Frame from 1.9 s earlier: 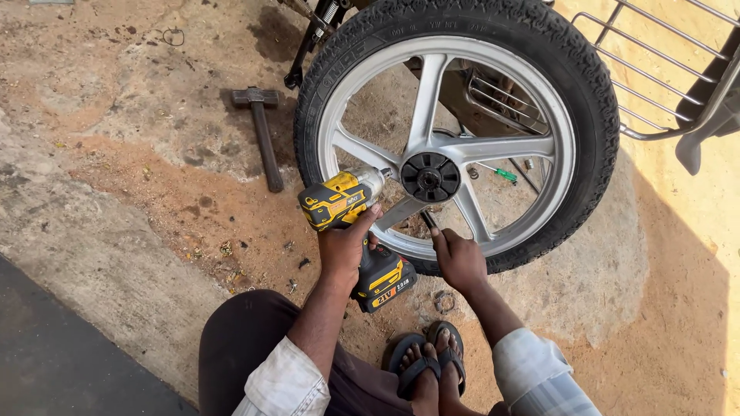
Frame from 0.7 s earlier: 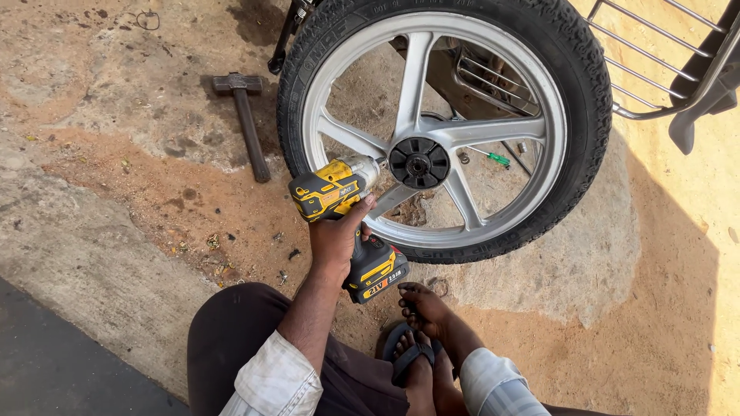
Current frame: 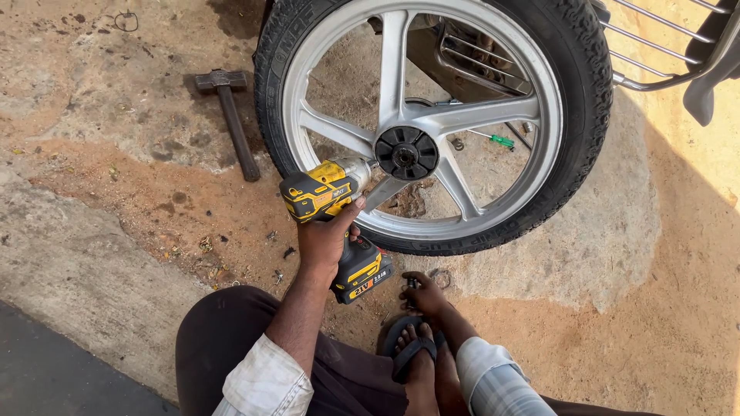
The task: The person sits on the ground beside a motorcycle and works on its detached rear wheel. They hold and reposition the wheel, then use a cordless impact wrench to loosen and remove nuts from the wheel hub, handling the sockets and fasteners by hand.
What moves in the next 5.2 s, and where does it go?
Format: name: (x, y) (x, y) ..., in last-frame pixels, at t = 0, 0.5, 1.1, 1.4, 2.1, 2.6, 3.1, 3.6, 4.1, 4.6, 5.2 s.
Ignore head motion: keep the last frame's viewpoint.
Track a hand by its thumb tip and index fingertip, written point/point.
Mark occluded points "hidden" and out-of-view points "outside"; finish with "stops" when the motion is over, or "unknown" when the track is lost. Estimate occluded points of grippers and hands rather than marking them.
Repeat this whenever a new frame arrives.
yellow and black cordless impact wrench: (334, 222) (344, 227) (377, 249) (380, 250) (383, 251) (392, 253) (407, 259) (396, 258) (399, 265) stops
long dark metal socket: (412, 285) hidden hidden hidden hidden hidden (358, 312) hidden hidden hidden hidden
left hand: (359, 202)/(351, 198) (367, 210)/(362, 204) (395, 238)/(397, 232) (399, 245)/(405, 234) (409, 248)/(393, 229) (419, 257)/(414, 232) (413, 239)/(426, 240) (429, 263)/(423, 246) (429, 267)/(426, 253) stops
right hand: (406, 289)/(403, 275) (377, 298)/(384, 280) (406, 234)/(398, 226) (447, 228)/(441, 227) (427, 217)/(440, 243) (420, 220)/(439, 242) (471, 204)/(471, 233) (436, 218)/(458, 246) (431, 223)/(457, 249) stops

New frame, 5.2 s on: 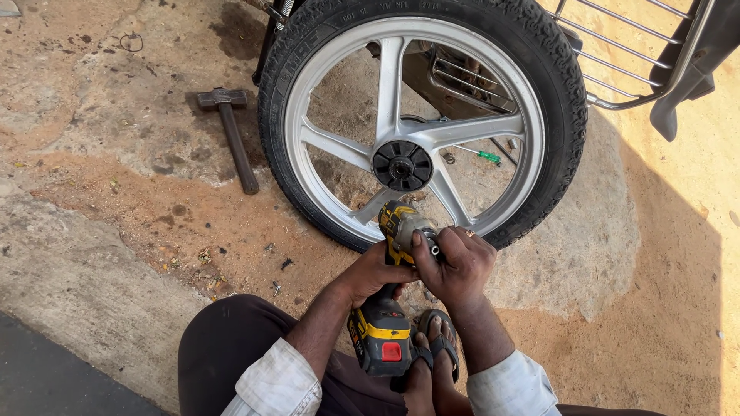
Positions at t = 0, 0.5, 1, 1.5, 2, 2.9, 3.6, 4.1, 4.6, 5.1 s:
yellow and black cordless impact wrench: (390, 272) (389, 272) (389, 272) (388, 267) (394, 279) (390, 291) (392, 288) (390, 256) (391, 246) (397, 268)
left hand: (417, 275)/(416, 264) (415, 275)/(414, 262) (415, 275)/(415, 258) (414, 276)/(412, 255) (405, 289)/(417, 254) (408, 287)/(418, 271) (408, 286)/(418, 265) (409, 255)/(407, 243) (405, 248)/(406, 234) (403, 267)/(408, 251)
right hand: (419, 233)/(441, 255) (417, 233)/(439, 255) (417, 234)/(438, 255) (417, 235)/(440, 258) (391, 252)/(425, 268) (391, 248)/(424, 263) (393, 248)/(425, 262) (398, 234)/(428, 231) (402, 232)/(435, 214) (402, 249)/(422, 195)

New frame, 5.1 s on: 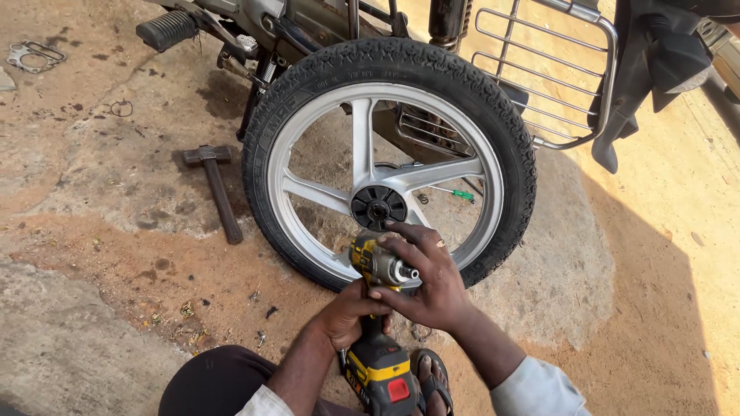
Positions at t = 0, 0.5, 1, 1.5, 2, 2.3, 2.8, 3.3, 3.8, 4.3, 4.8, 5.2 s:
yellow and black cordless impact wrench: (378, 306) (405, 362) (400, 359) (399, 361) (403, 352) (403, 353) (402, 359) (400, 360) (400, 360) (399, 360) (399, 359) (404, 354)
left hand: (386, 305)/(391, 289) (430, 362)/(429, 356) (423, 352)/(423, 348) (423, 353)/(424, 347) (402, 320)/(422, 337) (403, 317)/(423, 337) (420, 346)/(425, 343) (420, 349)/(423, 346) (422, 352)/(424, 346) (420, 349)/(421, 347) (421, 347)/(421, 345) (413, 346)/(422, 339)
right hand: (379, 287)/(393, 235) (413, 349)/(399, 305) (402, 330)/(400, 302) (403, 332)/(399, 303) (408, 325)/(401, 290) (407, 328)/(400, 292) (404, 329)/(402, 296) (402, 329)/(401, 293) (402, 330)/(401, 296) (404, 329)/(401, 294) stops

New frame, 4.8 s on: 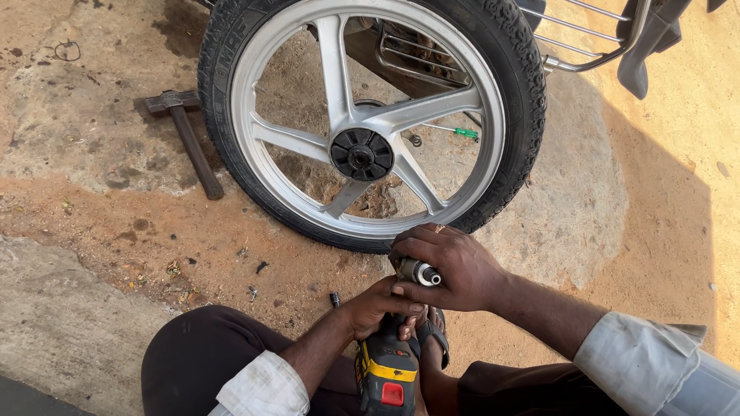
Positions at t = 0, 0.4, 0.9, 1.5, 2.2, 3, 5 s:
yellow and black cordless impact wrench: (397, 320) (401, 317) (403, 317) (396, 310) (402, 310) (397, 315) (367, 274)
left hand: (421, 307)/(421, 304) (411, 308)/(422, 300) (411, 311)/(419, 299) (423, 307)/(419, 296) (407, 278)/(422, 289) (421, 308)/(418, 298) (379, 260)/(378, 233)

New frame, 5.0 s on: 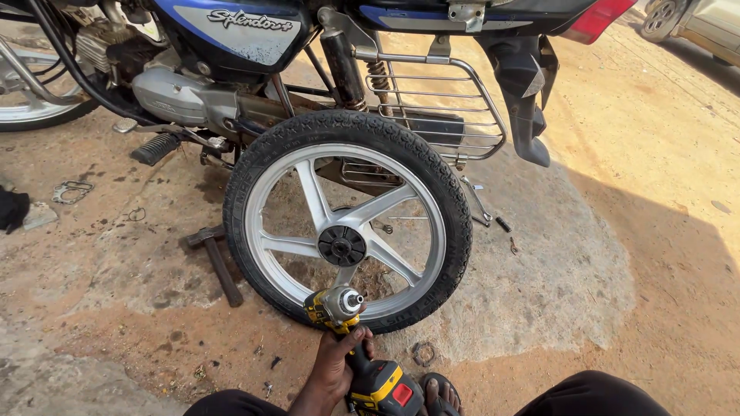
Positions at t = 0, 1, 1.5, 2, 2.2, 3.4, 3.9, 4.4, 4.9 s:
yellow and black cordless impact wrench: (356, 347) hidden hidden (480, 374) (479, 361) (466, 399) (466, 399) (467, 415) (464, 409)

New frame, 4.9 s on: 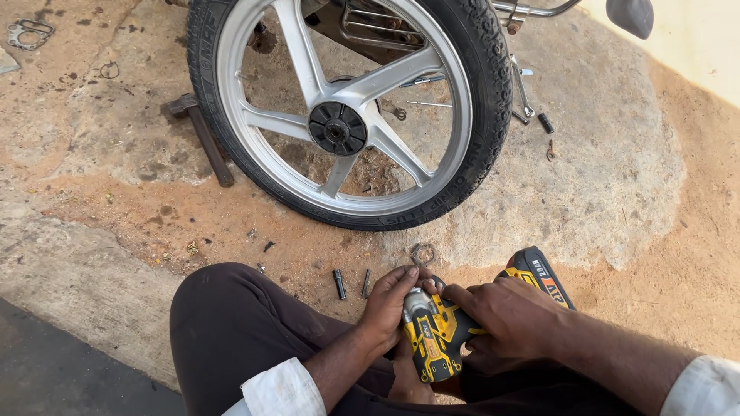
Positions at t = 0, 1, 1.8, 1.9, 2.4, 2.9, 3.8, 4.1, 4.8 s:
left hand: (413, 268)/(427, 275) (398, 259)/(425, 257) (409, 264)/(429, 263) (410, 265)/(429, 266) (410, 264)/(427, 266) (414, 268)/(427, 263) (403, 262)/(432, 272) stops
right hand: (473, 353)/(446, 290) (471, 348)/(452, 297) (472, 344)/(455, 294) (473, 345)/(461, 299) (471, 344)/(450, 286) (472, 342)/(447, 281) (471, 339)/(450, 280) (471, 337)/(451, 280) (468, 338)/(443, 296)

